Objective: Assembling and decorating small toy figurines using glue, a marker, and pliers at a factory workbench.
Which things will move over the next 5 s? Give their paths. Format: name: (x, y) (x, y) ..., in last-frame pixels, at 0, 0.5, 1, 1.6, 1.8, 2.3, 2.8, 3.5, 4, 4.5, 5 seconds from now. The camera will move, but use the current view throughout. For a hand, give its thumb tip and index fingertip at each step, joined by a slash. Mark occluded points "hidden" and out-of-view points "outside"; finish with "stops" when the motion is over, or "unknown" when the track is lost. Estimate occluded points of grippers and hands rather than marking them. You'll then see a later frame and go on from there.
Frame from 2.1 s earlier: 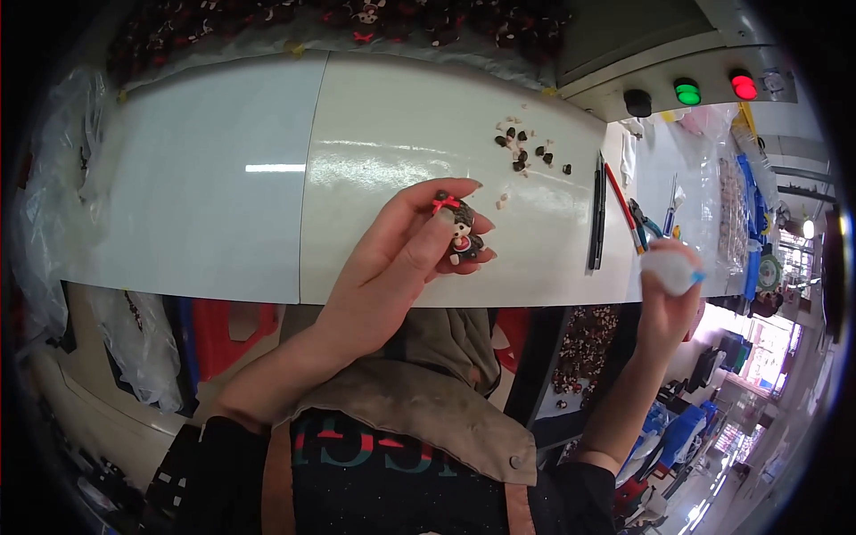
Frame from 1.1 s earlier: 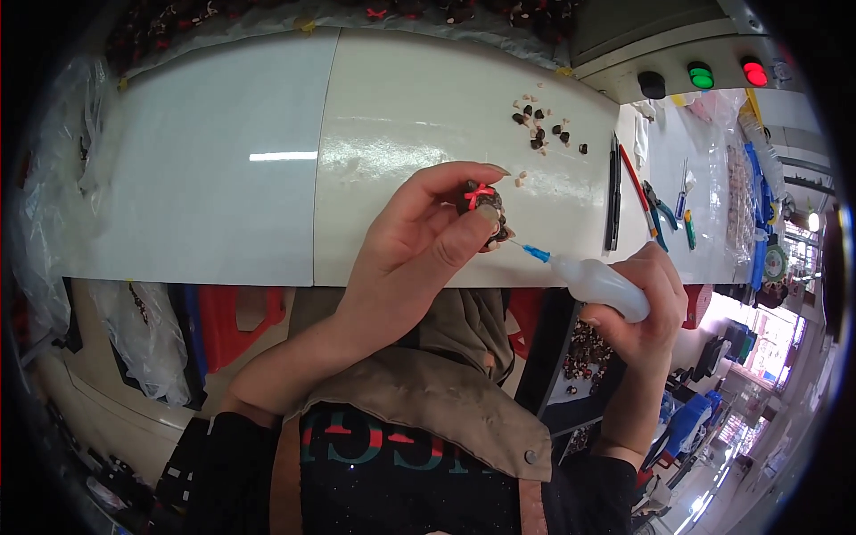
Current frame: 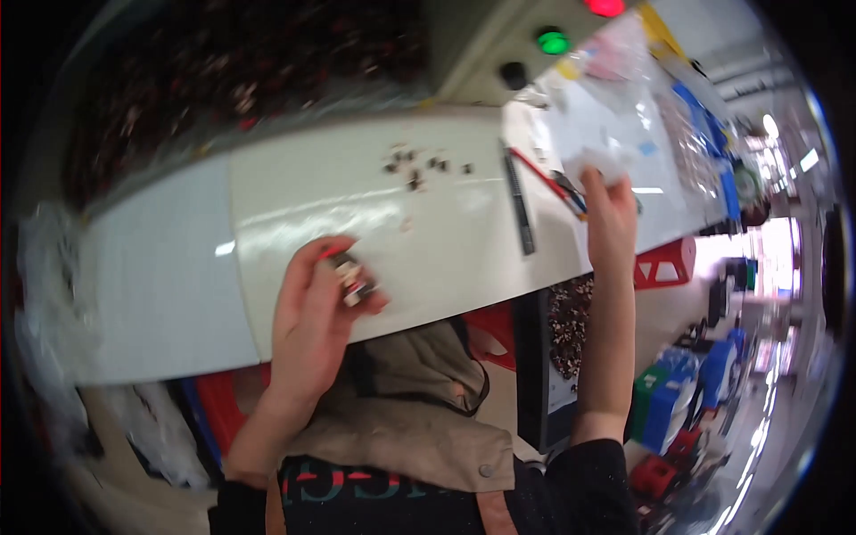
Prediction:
doll figurine with red bow: (350, 277) (350, 279) (351, 285) (354, 280) (353, 276) (364, 274) (366, 281) (362, 282) (395, 255) (382, 233) (367, 249)
white glue bottle with blue nozzle: (605, 160) (593, 131) stops
folded white tissue: (546, 140) (546, 140) (538, 129) (464, 285) (452, 283) (454, 277) (445, 271) (582, 154) stops
left hand: (322, 264)/(347, 240) (321, 260)/(352, 235) (330, 280)/(352, 244) (331, 274)/(361, 245) (332, 274)/(359, 242) (346, 272)/(369, 237) (355, 281)/(371, 243) (351, 283)/(366, 244) (375, 252)/(395, 217) (369, 231)/(387, 204) (356, 248)/(376, 216)
right hand: (592, 168)/(591, 156) (598, 133)/(617, 136) (547, 135)/(557, 132) (442, 299)/(439, 277) (427, 302)/(414, 282) (443, 296)/(414, 280) (441, 297)/(422, 283) (607, 160)/(600, 152) (502, 174)/(503, 163) (494, 192)/(493, 182) (530, 215)/(517, 205)

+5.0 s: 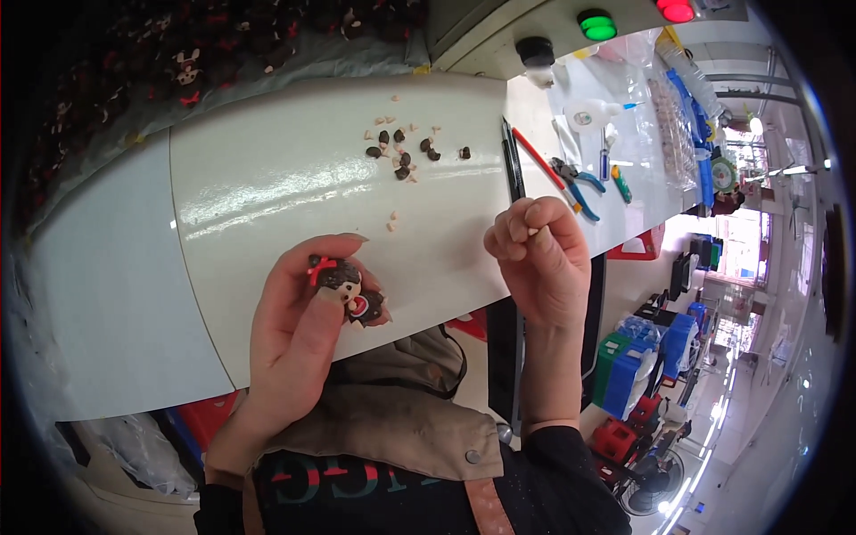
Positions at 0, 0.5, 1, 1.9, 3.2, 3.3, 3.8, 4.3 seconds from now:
doll figurine with red bow: (345, 289) (340, 303) (338, 300) (352, 290) (334, 292) (336, 292) (317, 300) (321, 307)
tiny beige figurine part: (532, 231) (489, 227) (470, 216) (411, 218) hidden hidden (427, 202) (440, 194)
left hand: (331, 294)/(351, 238) (323, 310)/(347, 247) (324, 307)/(344, 245) (342, 304)/(350, 243) (319, 292)/(339, 239) (330, 311)/(337, 243) (307, 312)/(325, 247) (305, 319)/(327, 257)
right hand: (549, 239)/(531, 221) (483, 241)/(494, 218) (468, 229)/(476, 208) (433, 227)/(427, 212) (426, 197)/(429, 189) (432, 207)/(439, 201) (438, 199)/(446, 199) (462, 185)/(466, 183)

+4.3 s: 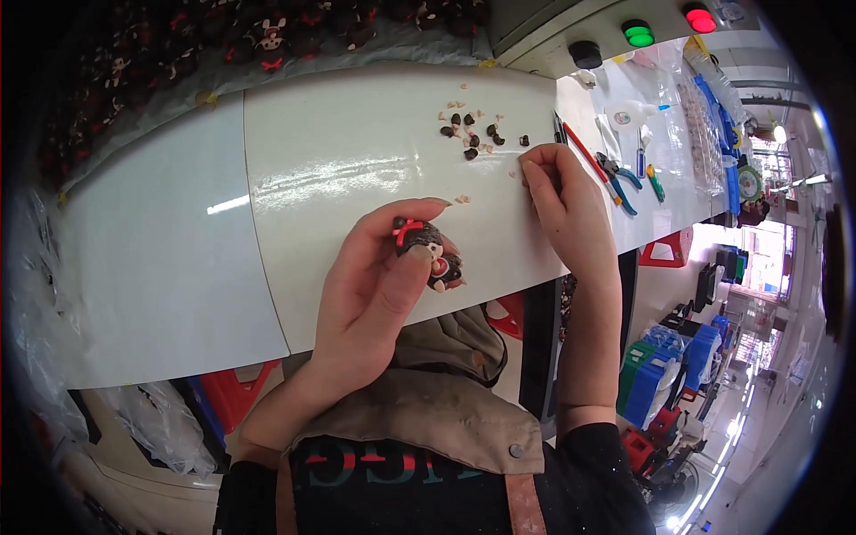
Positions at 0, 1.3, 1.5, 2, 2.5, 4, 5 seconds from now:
doll figurine with red bow: (427, 251) (510, 298) (503, 302) (493, 298) (500, 314) (515, 290) (502, 298)
tiny beige figurine part: (512, 174) (533, 211) (539, 208) (533, 240) (533, 240) hidden hidden
blue-handled cutting pliers: (615, 174) (615, 174) (615, 174) (615, 174) (615, 174) (721, 218) (545, 252)
left hand: (414, 260)/(432, 208) (509, 295)/(512, 259) (500, 299)/(507, 264) (490, 297)/(497, 261) (495, 309)/(496, 273) (508, 270)/(520, 253) (492, 286)/(512, 267)
right hand: (533, 167)/(534, 167) (548, 218)/(546, 209) (550, 209)/(550, 203) (552, 237)/(552, 225) (577, 237)/(580, 217) (722, 233)/(701, 247) (582, 279)/(573, 259)

